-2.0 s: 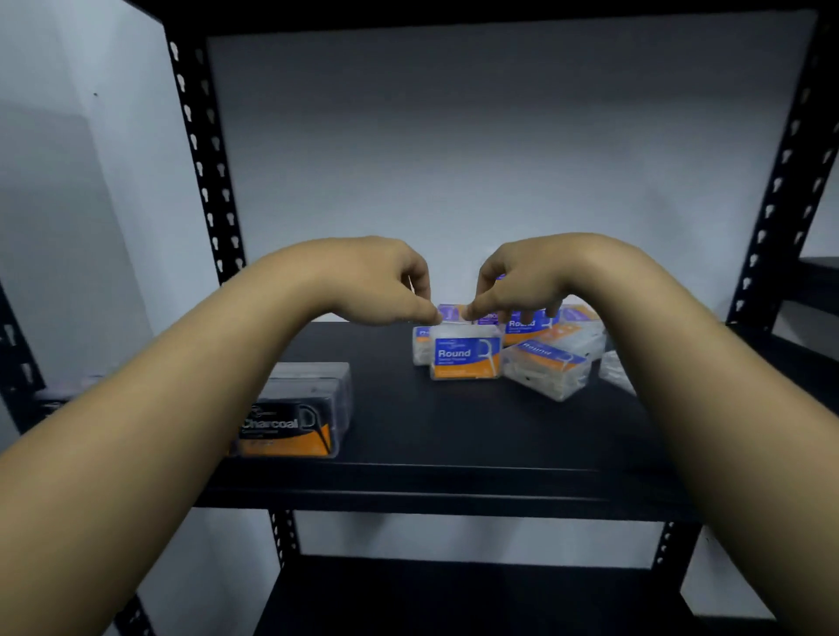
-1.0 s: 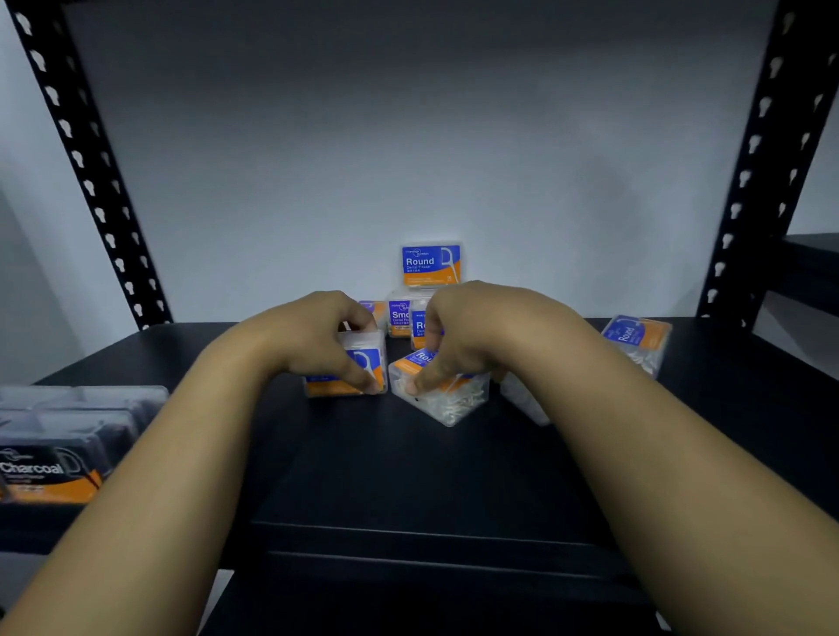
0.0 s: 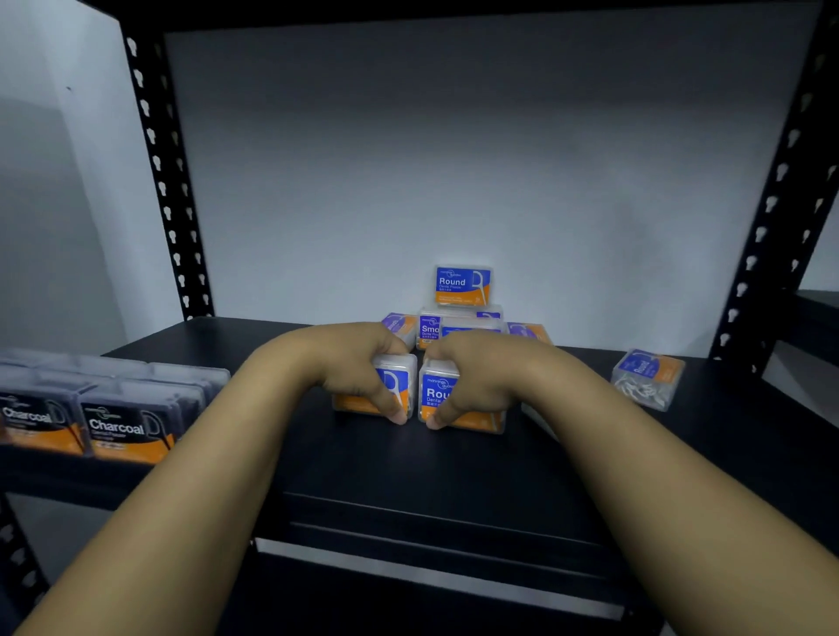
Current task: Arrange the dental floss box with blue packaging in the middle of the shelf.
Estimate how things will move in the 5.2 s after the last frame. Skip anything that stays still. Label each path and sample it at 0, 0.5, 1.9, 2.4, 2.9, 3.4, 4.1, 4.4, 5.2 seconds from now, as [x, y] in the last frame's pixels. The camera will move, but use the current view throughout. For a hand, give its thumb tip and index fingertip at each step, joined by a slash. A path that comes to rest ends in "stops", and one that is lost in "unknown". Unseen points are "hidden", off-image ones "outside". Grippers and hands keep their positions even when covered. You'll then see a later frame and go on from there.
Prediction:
blue Round floss box: [375, 386] [333, 400] [280, 435] [280, 433] [280, 432] [309, 440] stops
blue Round floss box: [463, 396] [445, 406] [389, 441] [389, 439] [388, 440] [407, 448] stops
purple Smooth floss box: [562, 409] [562, 409] [562, 409] [562, 409] [562, 409] [562, 409] [585, 407] [578, 409] [568, 385]
left hand: [406, 422]/[404, 393] [349, 430]/[358, 402] [311, 474]/[327, 433] [314, 471]/[333, 428] [315, 474]/[329, 433] [356, 392]/[369, 369] [598, 403]/[569, 379] [620, 433]/[587, 379] [619, 386]/[583, 381]
right hand: [426, 424]/[424, 367] [407, 438]/[406, 371] [338, 478]/[357, 400] [341, 475]/[357, 400] [337, 476]/[359, 412] [452, 396]/[456, 353] [653, 381]/[620, 346] [689, 370]/[622, 354] [686, 398]/[618, 360]

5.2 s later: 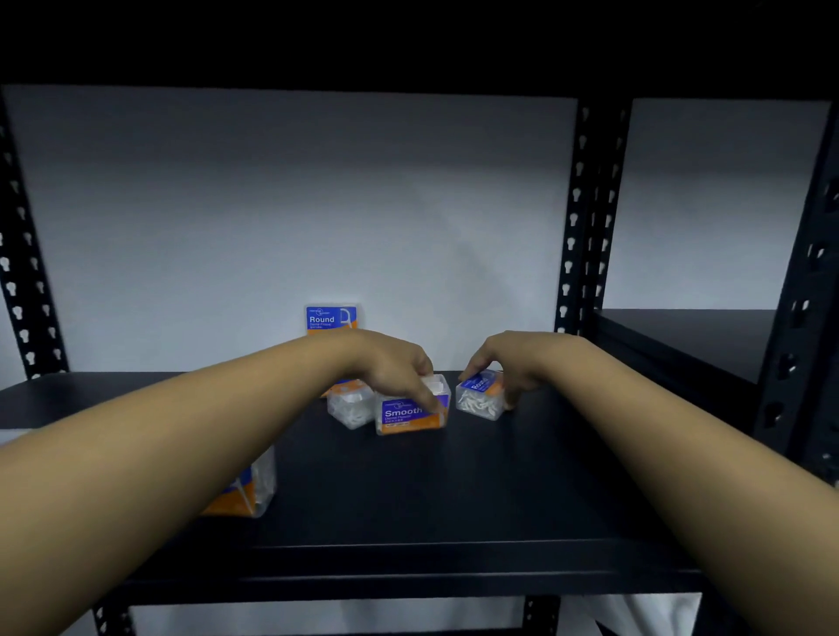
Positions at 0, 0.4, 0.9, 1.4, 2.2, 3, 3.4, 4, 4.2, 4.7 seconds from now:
purple Smooth floss box: [351, 404] [351, 404] [355, 402] [353, 401] [345, 410] [324, 406] stops
left hand: [446, 401]/[425, 400] [421, 353]/[410, 365] [367, 424]/[355, 390] [353, 416]/[343, 389] [387, 402]/[392, 390] [339, 414]/[336, 385] [311, 378]/[326, 387] [340, 370]/[349, 343] [345, 374]/[356, 344] [343, 373]/[359, 354]
right hand: [511, 405]/[463, 378] [511, 404]/[463, 378] [509, 407]/[461, 378] [508, 407]/[462, 378] [508, 408]/[462, 379] [494, 415]/[479, 371] [471, 429]/[475, 367] [462, 409]/[450, 376] stops

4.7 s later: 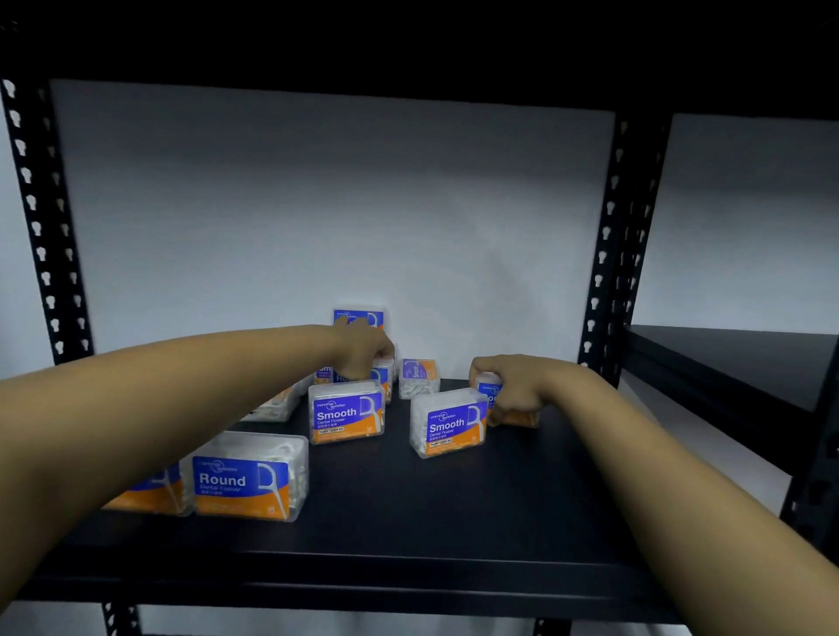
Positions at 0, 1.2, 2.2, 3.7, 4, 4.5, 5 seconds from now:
blue Round floss box: [147, 488] [147, 488] [147, 488] [145, 473] [137, 477] stops
blue Round floss box: [505, 396] [328, 317] [369, 431] [367, 481] [362, 484] [351, 485] [352, 483]
blue Round floss box: [364, 375] [164, 321] [176, 412] hidden hidden hidden [193, 411]
left hand: [368, 378]/[383, 359] [217, 346]/[235, 317] [203, 434]/[240, 418] [175, 490]/[202, 457] [173, 492]/[201, 457] [150, 463]/[194, 429] [190, 417]/[215, 391]
right hand: [488, 421]/[476, 392] [307, 344]/[296, 304] [325, 461]/[318, 415] [305, 520]/[312, 468] [292, 525]/[305, 472] [269, 527]/[295, 458] [180, 475]/[216, 434]

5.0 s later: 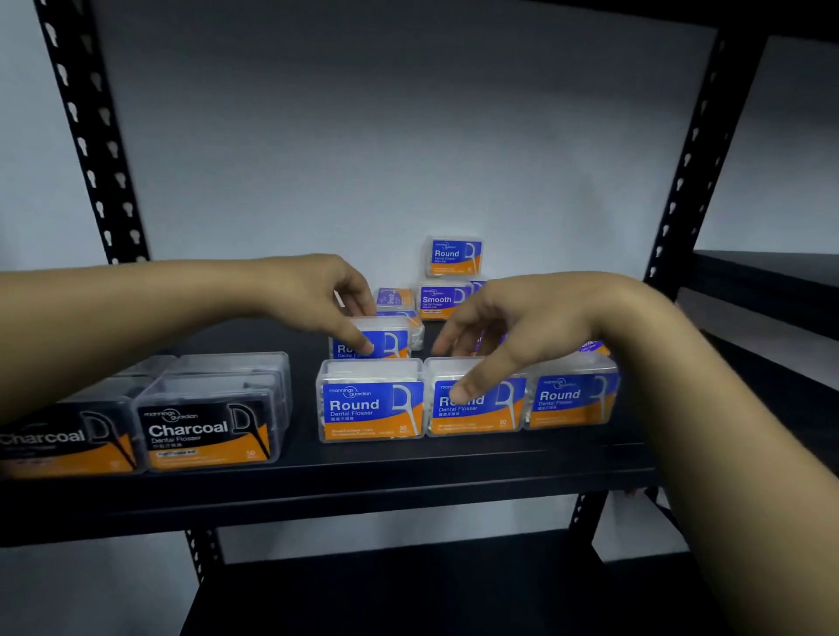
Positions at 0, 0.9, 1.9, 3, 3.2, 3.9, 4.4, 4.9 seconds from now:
purple Smooth floss box: [489, 332] [489, 332] [519, 319] [524, 313] stops
blue Round floss box: [404, 329] [404, 329] [405, 324] [416, 318] [423, 300] [470, 266] [465, 320] [457, 344]
blue Round floss box: [454, 257] [454, 257] [454, 257] [453, 259] [464, 243] [525, 249] [533, 314] [523, 342]
left hand: [374, 346]/[375, 321] [362, 269]/[364, 263] [409, 324]/[405, 308] [424, 339]/[422, 312] [425, 322]/[435, 298] [476, 289]/[480, 267] [485, 340]/[490, 318] [476, 357]/[480, 337]
right hand: [454, 390]/[433, 357] [474, 268]/[461, 265] [506, 331]/[502, 315] [460, 274]/[443, 227] [471, 261]/[454, 205] [528, 268]/[507, 237] [531, 326]/[509, 307] [523, 360]/[491, 335]

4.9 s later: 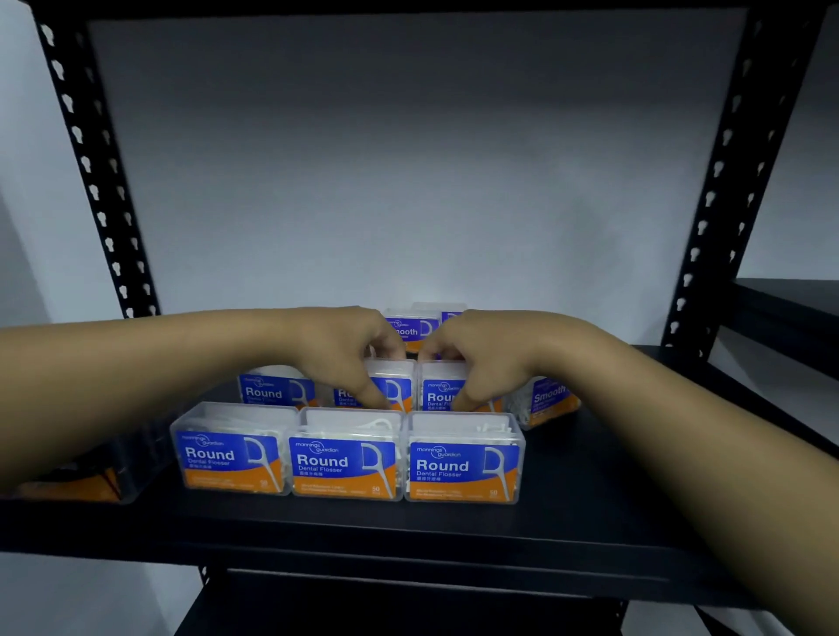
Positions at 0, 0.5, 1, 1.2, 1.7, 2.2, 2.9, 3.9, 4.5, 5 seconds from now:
blue Round floss box: [236, 450] [236, 450] [236, 450] [236, 450] [236, 450] [236, 462] [246, 471] [241, 473] [242, 472] [249, 469]
blue Round floss box: [464, 459] [464, 459] [464, 459] [464, 459] [464, 459] [460, 467] [454, 482] [446, 490] stops
blue Round floss box: [279, 389] [282, 386] [265, 396] [257, 397] [254, 399] hidden hidden hidden hidden hidden
blue Round floss box: [374, 387] [354, 398] stops
blue Round floss box: [460, 388] [459, 386] [457, 395] [457, 399] [468, 406] hidden hidden hidden hidden hidden
left hand: [391, 403]/[410, 379] [312, 398]/[337, 375] [331, 368]/[343, 375] [325, 368]/[339, 383] [328, 383]/[339, 396] [344, 396]/[340, 400] [328, 387]/[308, 401] [313, 391]/[302, 402] stops
right hand: [444, 411]/[421, 378] [436, 404]/[413, 376] [383, 363]/[381, 357] [390, 369]/[383, 361] [393, 384]/[395, 386] [362, 391]/[378, 379] [360, 392]/[394, 407] [353, 393]/[375, 400] [351, 392]/[374, 398] [352, 391]/[373, 387]

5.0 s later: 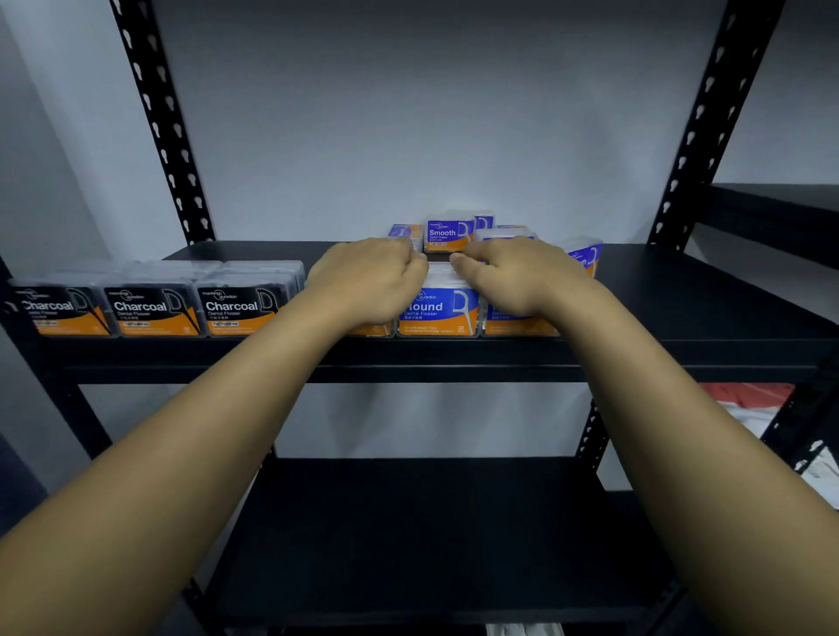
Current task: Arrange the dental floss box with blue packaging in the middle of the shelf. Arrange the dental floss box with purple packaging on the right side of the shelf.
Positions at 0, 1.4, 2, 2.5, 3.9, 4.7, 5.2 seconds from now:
purple Smooth floss box: [581, 257] [585, 257] [589, 262] [614, 264] [717, 282] stops
purple Smooth floss box: [505, 235] [516, 244] [512, 253] [518, 257] [621, 284] [618, 291] [631, 290]
left hand: [425, 252]/[405, 266] [526, 235]/[515, 215] [528, 254]/[518, 230] [529, 281]/[524, 252] [647, 310]/[629, 291] [644, 319]/[623, 298] [588, 245]/[594, 221]
right hand: [453, 249]/[453, 257] [579, 267]/[545, 241] [576, 280]/[541, 247] [586, 290]/[567, 258] [674, 317]/[649, 288] [668, 322]/[645, 294] [633, 279]/[598, 241]

